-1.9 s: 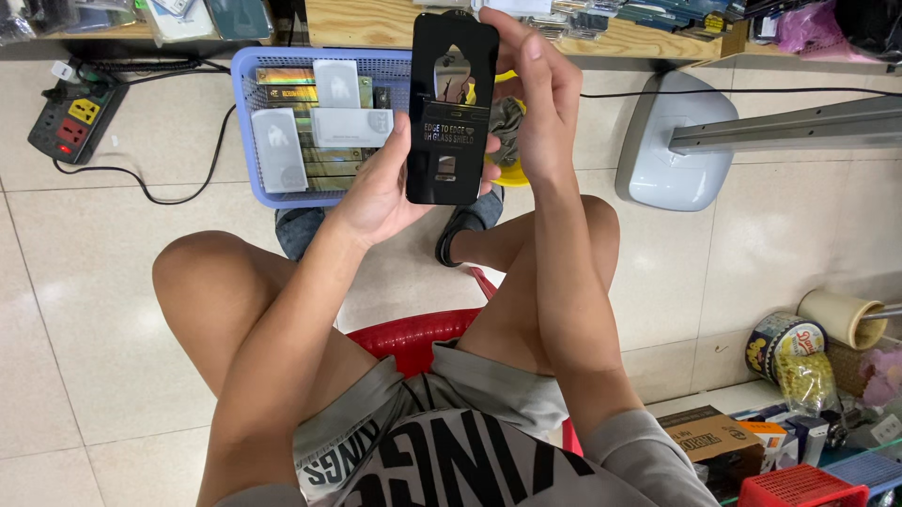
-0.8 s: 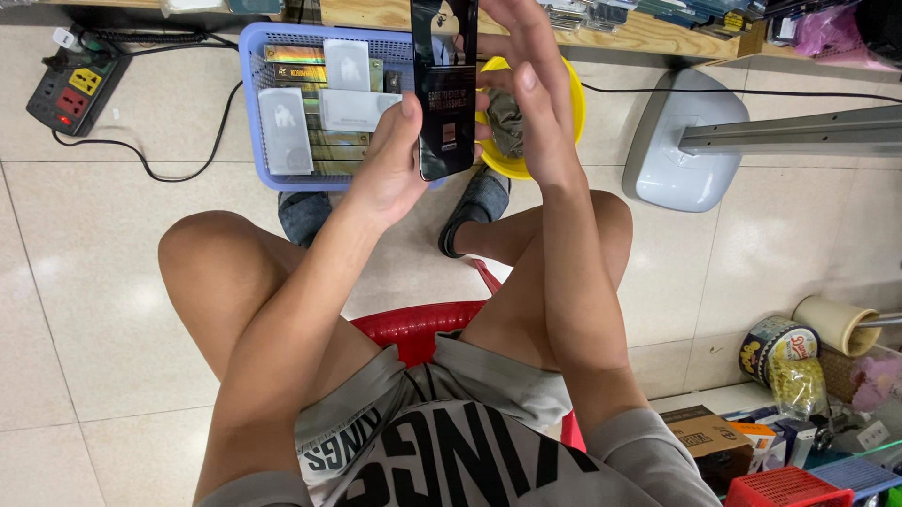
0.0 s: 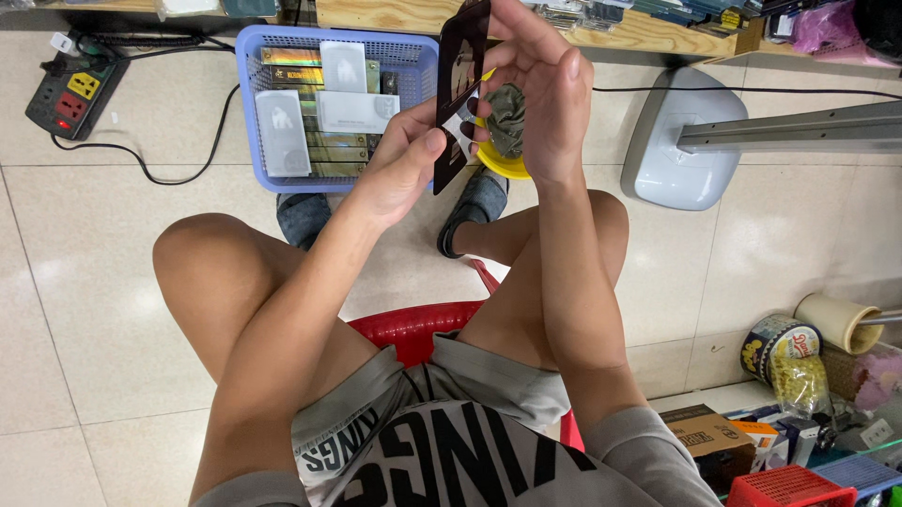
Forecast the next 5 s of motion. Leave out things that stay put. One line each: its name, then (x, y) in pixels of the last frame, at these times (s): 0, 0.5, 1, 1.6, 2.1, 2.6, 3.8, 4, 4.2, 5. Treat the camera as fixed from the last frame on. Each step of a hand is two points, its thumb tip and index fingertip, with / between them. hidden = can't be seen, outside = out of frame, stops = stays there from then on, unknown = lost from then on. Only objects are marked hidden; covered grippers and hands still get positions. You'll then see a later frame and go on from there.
black glass screen protector: (459, 96) (453, 91) (449, 88) (465, 117) (506, 103) hidden (449, 76) (446, 73) (445, 64) (448, 78)
left hand: (439, 139)/(483, 101) (427, 121)/(483, 94) (413, 108)/(483, 93) (402, 128)/(505, 140) (413, 118)/(482, 112) (474, 138)/(470, 84) (389, 102)/(466, 59) (383, 95)/(467, 65) (385, 88)/(473, 77) (396, 110)/(462, 51)
right hand: (569, 61)/(495, 5) (565, 49)/(491, 9) (569, 48)/(495, 8) (544, 75)/outside (585, 81)/outside (468, 58)/outside (436, 150)/outside (437, 144)/outside (440, 127)/outside (474, 85)/(507, 17)

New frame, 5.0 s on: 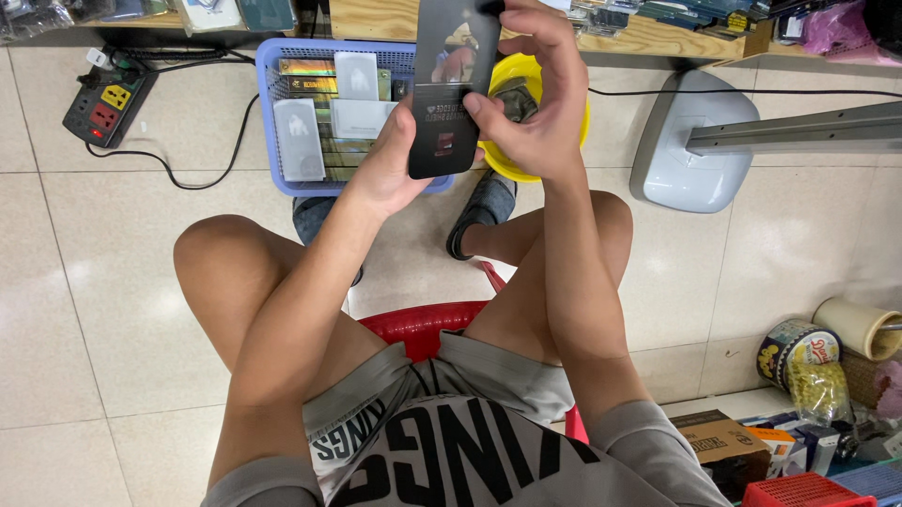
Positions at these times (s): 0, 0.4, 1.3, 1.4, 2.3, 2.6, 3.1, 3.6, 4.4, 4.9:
black glass screen protector: (451, 85) (465, 99) (490, 81) (488, 79) (495, 92) (495, 100) (499, 119) (476, 143) (444, 123) (458, 133)
left hand: (402, 114)/(466, 59) (414, 131)/(477, 72) (477, 179)/(460, 63) (475, 180)/(459, 68) (476, 192)/(469, 84) (477, 196)/(473, 87) (473, 209)/(480, 87) (471, 178)/(492, 119) (462, 145)/(452, 65) (468, 154)/(470, 82)
right hand: (475, 91)/(504, 27) (498, 73)/(532, 32) (518, 43)/outside (515, 49)/outside (523, 43)/(520, 13) (552, 20)/(534, 27) (543, 12)/(512, 46) (473, 46)/(449, 68) (480, 124)/(492, 150) (461, 163)/(480, 178)

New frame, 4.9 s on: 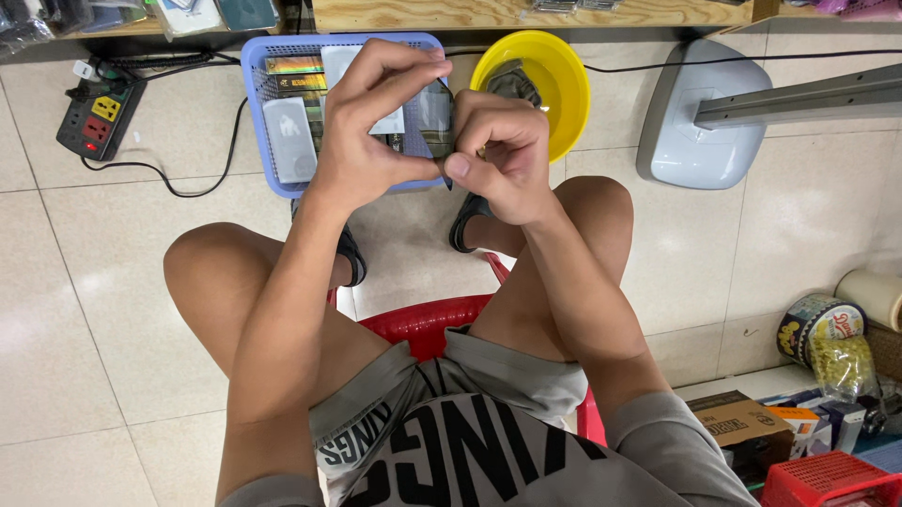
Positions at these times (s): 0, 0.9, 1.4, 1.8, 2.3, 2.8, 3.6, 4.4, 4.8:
black glass screen protector: (441, 124) (455, 135) (431, 111) (453, 111) (474, 105) (465, 105) (461, 96) (464, 109) (471, 106)
left hand: (455, 145)/(450, 68) (478, 171)/(466, 83) (464, 156)/(429, 42) (421, 189)/(445, 54) (471, 219)/(462, 63) (477, 213)/(443, 44) (455, 202)/(438, 49) (450, 191)/(443, 86) (436, 188)/(446, 89)
right hand: (444, 156)/(468, 171) (497, 61)/(490, 73) (433, 183)/(443, 44) (456, 132)/(467, 24) (488, 36)/(477, 8) (474, 45)/(471, 12) (438, 211)/(507, 9) (474, 95)/(480, 33) (511, 64)/(491, 47)

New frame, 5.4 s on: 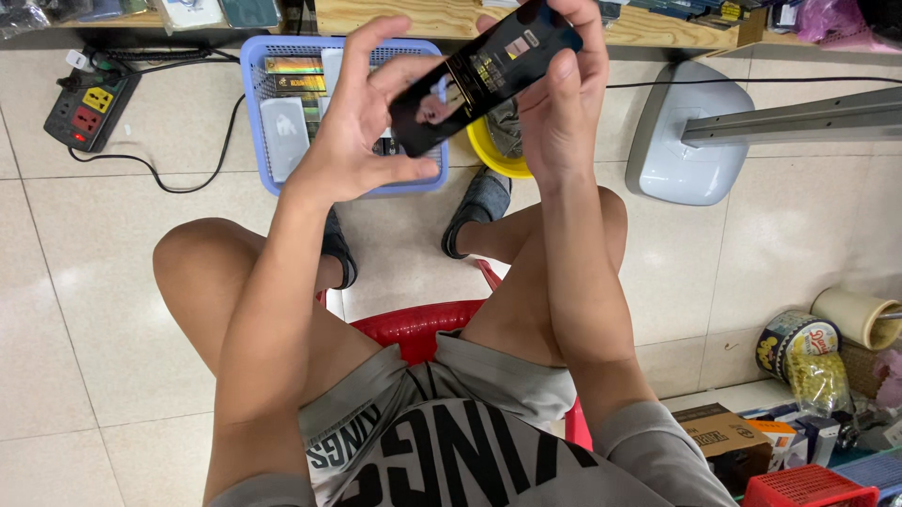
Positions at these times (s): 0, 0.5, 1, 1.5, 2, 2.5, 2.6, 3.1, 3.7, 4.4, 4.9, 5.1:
black glass screen protector: (483, 76) (350, 44) (409, 71) (438, 98) (434, 109) (452, 121) (453, 127) (453, 127) (433, 108) (444, 117) (494, 86) (481, 92)
left hand: (441, 167)/(408, 33) (275, 39)/(361, 3) (354, 54)/(453, 48) (398, 74)/(479, 84) (381, 73)/(457, 67) (418, 89)/(483, 111) (422, 94)/(484, 124) (422, 99)/(484, 113) (390, 79)/(470, 83) (386, 79)/(472, 129) (362, 101)/(356, 103) (353, 132)/(345, 140)
right hand: (562, 66)/(549, 9) (413, 140)/(447, 72) (516, 43)/(477, 16) (493, 51)/(469, 18) (386, 150)/(434, 23) (435, 70)/(476, 45) (454, 54)/(481, 52) (488, 32)/(479, 53) (507, 43)/(475, 34) (483, 94)/(434, 21) (568, 31)/(461, 13) (551, 35)/(438, 30)

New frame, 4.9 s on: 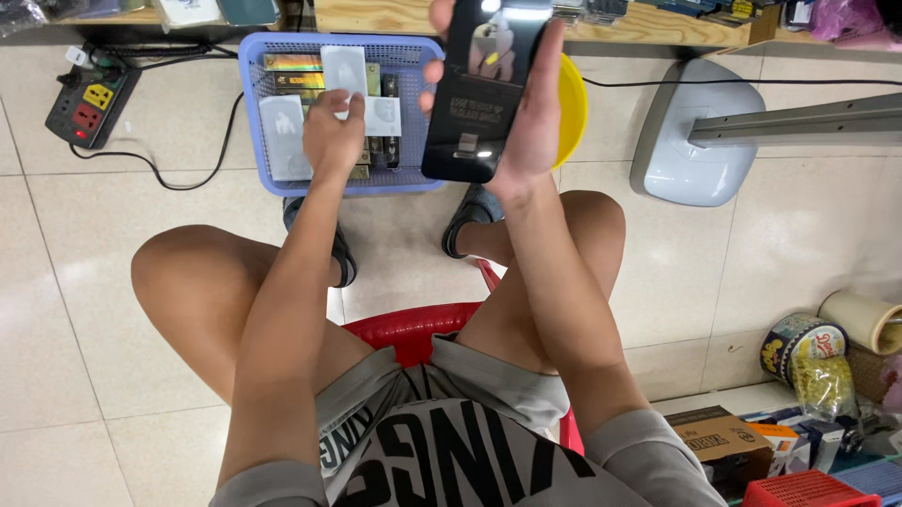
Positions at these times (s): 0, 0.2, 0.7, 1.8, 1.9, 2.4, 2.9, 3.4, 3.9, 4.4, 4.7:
black glass screen protector: (482, 87) (467, 94) (494, 97) (557, 76) (548, 84) (468, 113) (472, 114) (481, 108) (493, 104) (502, 100) (504, 99)
white paper sleeve: (369, 115) (369, 115) (363, 117) (422, 79) (406, 120) (364, 148) (366, 150) (371, 141) (382, 148) stops
left hand: (358, 97)/(351, 99) (350, 128)/(342, 136) (346, 126)/(315, 128) (411, 29)/(417, 20) (394, 66)/(391, 80) (405, 101)/(383, 108) (405, 105)/(431, 125) (411, 121)/(440, 73) (390, 123)/(441, 97) (428, 158)/(449, 125) (422, 173)/(451, 118)
right hand: (558, 31)/(448, 12) (539, 36)/(422, 31) (573, 50)/(460, 40) (650, 19)/outside (632, 22)/(525, 4) (521, 41)/(426, 49) (521, 37)/(408, 37) (537, 28)/(417, 52) (562, 31)/(421, 52) (573, 29)/(445, 45) (582, 28)/(445, 46)

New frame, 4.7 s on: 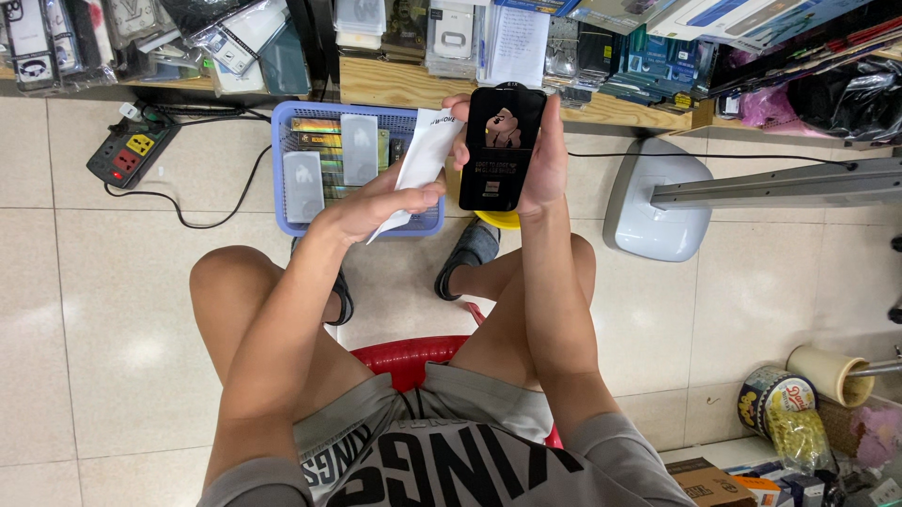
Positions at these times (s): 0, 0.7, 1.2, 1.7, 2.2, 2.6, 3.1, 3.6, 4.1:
black glass screen protector: (500, 146) (480, 148) (553, 118) (505, 125) (503, 124) (486, 122) (441, 150) (423, 173) (418, 172)
white paper sleeve: (419, 169) (408, 152) (435, 172) (442, 190) (453, 202) (453, 194) (430, 187) (420, 180) (416, 177)
left hand: (437, 199)/(459, 161) (408, 119)/(420, 136) (441, 158)/(424, 181) (448, 176)/(416, 196) (463, 187)/(432, 207) (457, 173)/(424, 193) (434, 145)/(444, 158) (425, 132)/(424, 156) (423, 131)/(421, 156)
right hand: (553, 101)/(459, 109) (518, 98)/(444, 99) (626, 97)/(546, 61) (560, 86)/(478, 71) (557, 78)/(475, 80) (547, 82)/(467, 70) (492, 101)/(443, 86) (482, 111)/(441, 118) (448, 128)/(440, 113)

